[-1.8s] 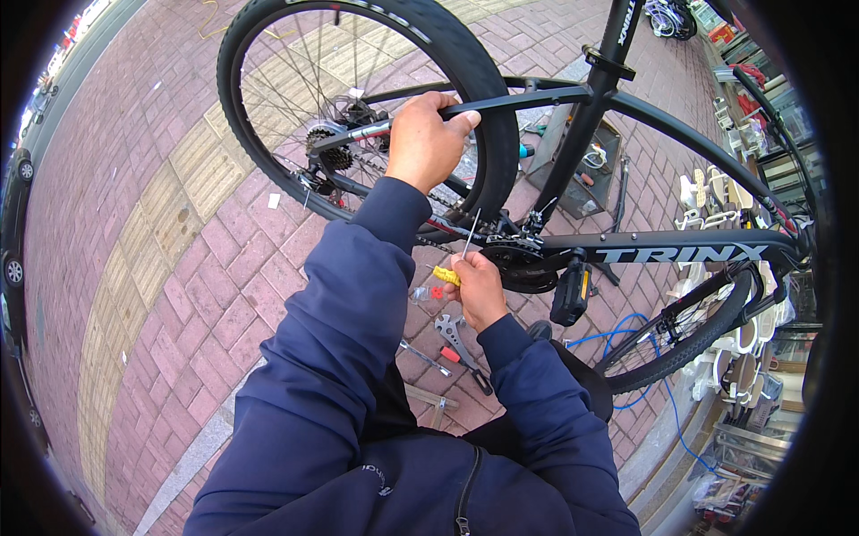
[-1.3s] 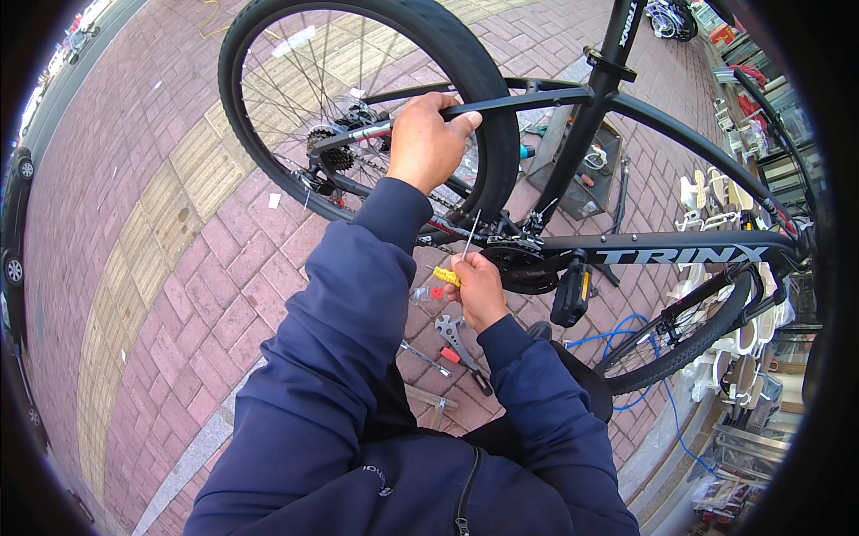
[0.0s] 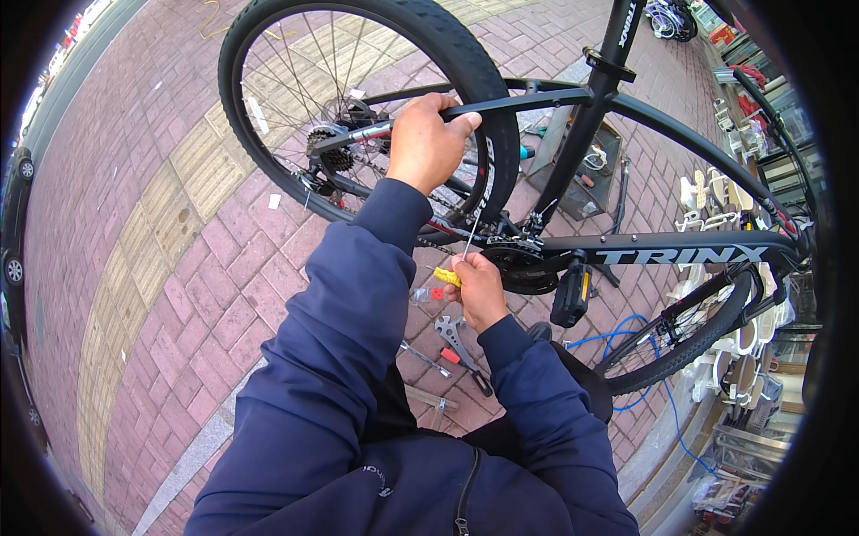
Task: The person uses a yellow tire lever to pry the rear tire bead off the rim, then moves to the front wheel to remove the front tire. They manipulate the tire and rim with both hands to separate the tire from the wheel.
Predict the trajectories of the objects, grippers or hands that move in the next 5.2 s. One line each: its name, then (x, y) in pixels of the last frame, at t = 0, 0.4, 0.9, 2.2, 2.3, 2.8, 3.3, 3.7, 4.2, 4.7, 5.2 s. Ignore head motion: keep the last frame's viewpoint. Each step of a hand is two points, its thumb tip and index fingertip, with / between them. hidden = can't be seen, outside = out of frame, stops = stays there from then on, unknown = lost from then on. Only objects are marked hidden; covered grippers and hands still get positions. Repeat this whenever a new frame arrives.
yellow T-handle tool: (450, 275) (450, 275) (450, 276) (451, 274) (451, 274) (459, 270) (477, 260) (472, 265) (468, 271) (459, 277) (455, 278)
right hand: (454, 254)/(449, 262) (454, 254)/(450, 262) (455, 254)/(450, 262) (456, 253)/(452, 261) (455, 254)/(452, 262) (463, 247)/(459, 255) (485, 232)/(473, 238) (483, 240)/(472, 243) (480, 247)/(470, 252) (470, 252)/(459, 258) (463, 252)/(453, 258)

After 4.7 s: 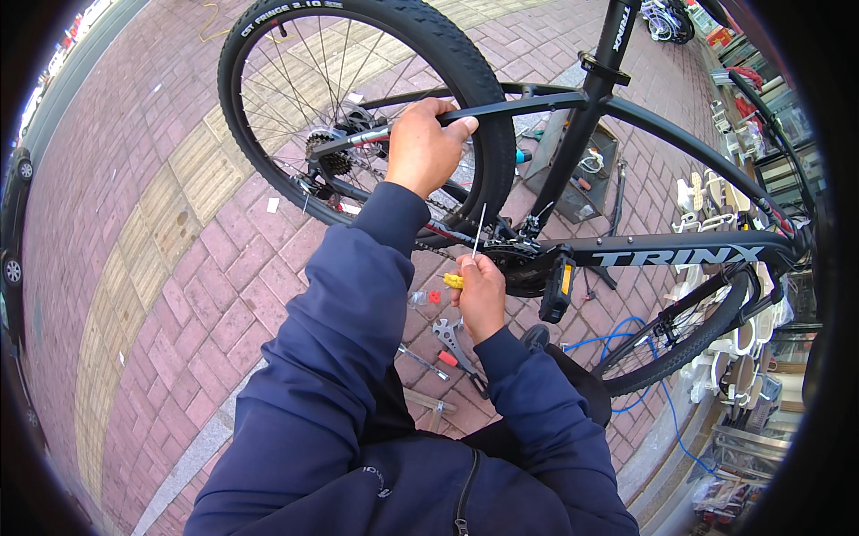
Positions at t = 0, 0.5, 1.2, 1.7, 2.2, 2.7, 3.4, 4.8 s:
yellow T-handle tool: (456, 280) (452, 280) (466, 369) (452, 379) (449, 378) stops
left hand: (471, 126)/(453, 116) (471, 126)/(452, 117) (466, 120)/(448, 113) (456, 119)/(438, 108) (457, 120)/(438, 112) (457, 123)/(441, 117) (455, 120)/(438, 111) (450, 121)/(377, 76)
right hand: (467, 255)/(456, 261) (460, 255)/(450, 261) (466, 350)/(458, 351) (447, 370)/(449, 369) (440, 380)/(445, 373) (442, 391)/(445, 375) (446, 398)/(445, 393) (447, 398)/(448, 391)

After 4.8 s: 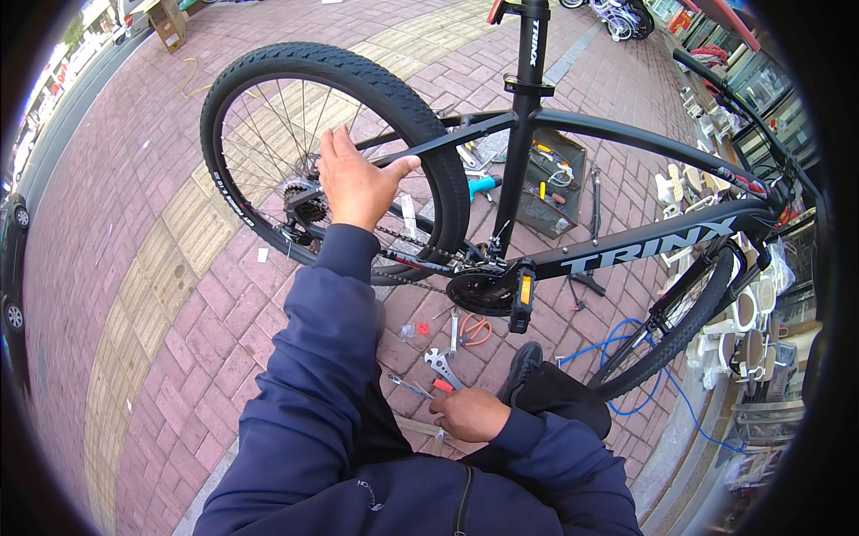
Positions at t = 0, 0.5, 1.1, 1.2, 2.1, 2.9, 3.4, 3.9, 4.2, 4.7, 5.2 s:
yellow T-handle tool: (436, 406) (437, 406) (437, 405) (436, 395) (424, 222) (407, 320) (425, 218) (429, 246) (403, 304) (442, 345) (459, 386)
left hand: (406, 161)/(337, 128) (410, 160)/(338, 124) (412, 164)/(388, 131) (411, 165)/(387, 128) (420, 168)/(397, 139) stops
right hand: (438, 420)/(440, 413) (439, 420)/(439, 414) (442, 416)/(438, 409) (439, 398)/(431, 387) (434, 188)/(425, 190) (396, 297)/(395, 292) (436, 181)/(430, 186) (427, 213)/(422, 211) (397, 292)/(393, 274) (426, 355)/(419, 336) (452, 396)/(447, 379)

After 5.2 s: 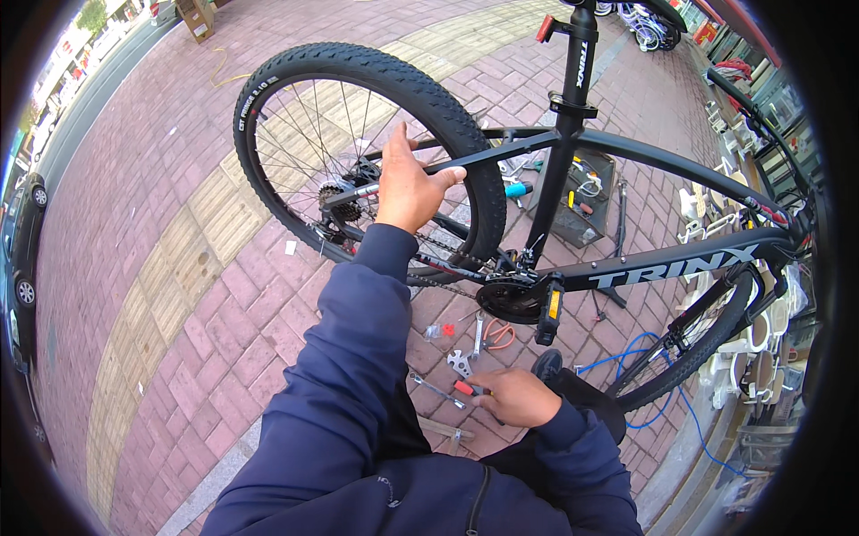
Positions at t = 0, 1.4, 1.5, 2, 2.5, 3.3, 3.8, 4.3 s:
left hand: (458, 175)/(399, 127) (452, 170)/(441, 159) (452, 170)/(434, 162) (453, 173)/(420, 175) (451, 174)/(421, 170) (453, 179)/(424, 172) (450, 180)/(418, 173) (454, 175)/(427, 170)

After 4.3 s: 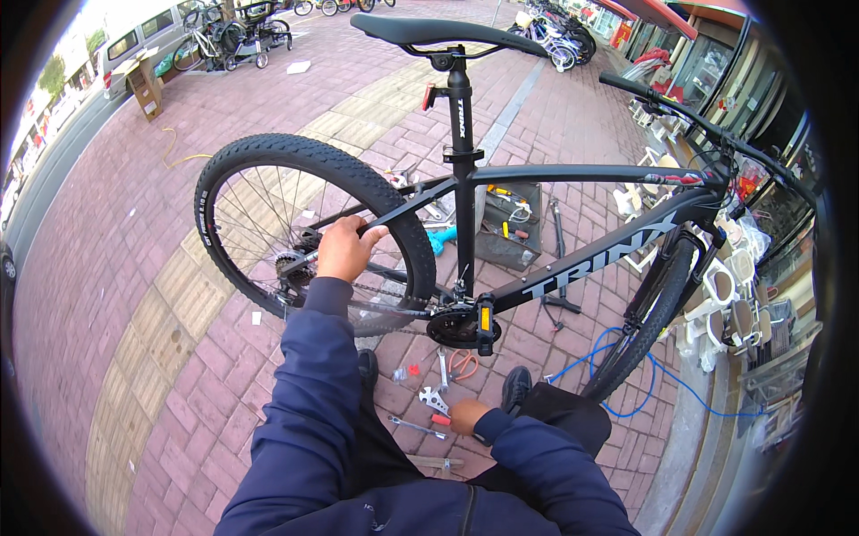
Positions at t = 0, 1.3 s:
black TRINX mountain bike: (466, 239) (528, 239)
left hand: (385, 230)/(363, 229) (346, 203)/(333, 202)
right hand: (450, 425)/(453, 422) (556, 390)/(563, 392)

